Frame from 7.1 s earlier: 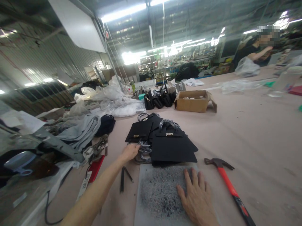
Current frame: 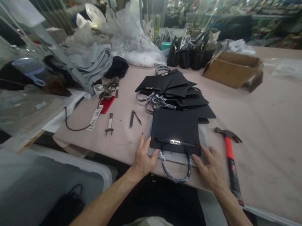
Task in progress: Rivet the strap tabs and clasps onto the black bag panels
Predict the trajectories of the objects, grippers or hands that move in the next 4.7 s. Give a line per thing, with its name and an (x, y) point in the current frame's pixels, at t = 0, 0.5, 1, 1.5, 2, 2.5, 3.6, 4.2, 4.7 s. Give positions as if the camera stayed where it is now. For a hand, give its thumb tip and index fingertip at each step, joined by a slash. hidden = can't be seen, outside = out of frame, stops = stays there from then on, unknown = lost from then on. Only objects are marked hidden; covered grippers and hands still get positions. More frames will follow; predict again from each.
two-pronged metal punch: (110, 124) (110, 124) (110, 124) (110, 124) (110, 124) (110, 124) (112, 122) (124, 123) (146, 130)
left hand: (156, 148)/(152, 137) (155, 151)/(153, 141) (156, 152)/(162, 142) (156, 152)/(161, 142) (157, 152)/(161, 143) (155, 152)/(158, 144) (116, 125)/(112, 127) (130, 128)/(127, 126) (154, 135)/(154, 133)
right hand: (195, 153)/(200, 143) (206, 150)/(206, 146) (195, 120)/(191, 109) (202, 119)/(196, 111) (196, 117)/(195, 110) (180, 136)/(180, 129) (179, 141)/(179, 133) stops

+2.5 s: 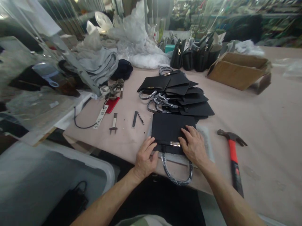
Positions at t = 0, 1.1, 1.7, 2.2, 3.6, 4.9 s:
two-pronged metal punch: (114, 123) (115, 121) (126, 122) (147, 130) (147, 143) hidden
left hand: (155, 151)/(158, 144) (119, 125)/(115, 126) (131, 127)/(129, 125) (154, 134)/(155, 133) (154, 144)/(155, 141) unknown

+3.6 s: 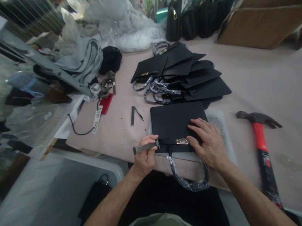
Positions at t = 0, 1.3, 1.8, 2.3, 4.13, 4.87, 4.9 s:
black bag panel with clasp and wrapped handle: (179, 127) hidden hidden (189, 131) (185, 140) stops
two-pronged metal punch: (146, 147) hidden hidden (143, 135) (141, 148) (145, 143) (145, 143)

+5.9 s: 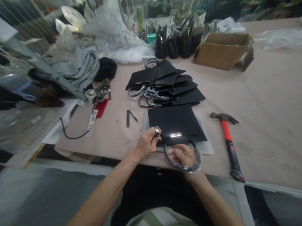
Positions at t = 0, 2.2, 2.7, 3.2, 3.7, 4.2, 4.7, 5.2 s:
black bag panel with clasp and wrapped handle: hidden hidden hidden (171, 125) (174, 124) (175, 127) (173, 130) (172, 130)
two-pronged metal punch: (157, 132) hidden hidden (157, 135) (146, 121) (183, 123) (178, 123) (181, 126)

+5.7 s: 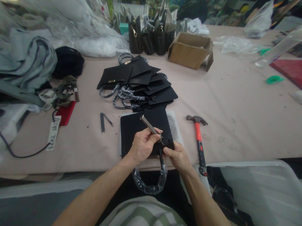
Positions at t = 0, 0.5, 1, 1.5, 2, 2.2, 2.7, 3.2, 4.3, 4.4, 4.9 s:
black bag panel with clasp and wrapped handle: (146, 132) (146, 133) (144, 134) (141, 132) stops
two-pronged metal punch: (151, 128) (152, 125) (154, 127) (159, 136) (163, 139) (162, 139) (163, 139) (164, 140) (116, 119) (97, 119) (86, 133)
claw hammer with red and black handle: (199, 141) (199, 141) (199, 141) (199, 141) (202, 142) (207, 144) (247, 151) (237, 165) (198, 136) stops
left hand: (160, 134)/(162, 132) (159, 131)/(161, 131) (159, 134)/(161, 132) (159, 140)/(162, 139) (161, 142)/(163, 142) (161, 142)/(163, 143) (161, 142)/(162, 144) (161, 142)/(162, 144) (123, 119)/(126, 123) (106, 122)/(106, 128) (123, 146)/(128, 144)
right hand: (163, 148)/(163, 149) (163, 148)/(162, 153) (161, 147)/(160, 149) (159, 153)/(159, 153) (198, 142)/(201, 140) (200, 138)/(202, 141) (242, 164)/(236, 173) (225, 167)/(229, 175) (159, 143)/(157, 134) (159, 143)/(157, 134) (159, 143)/(153, 142)

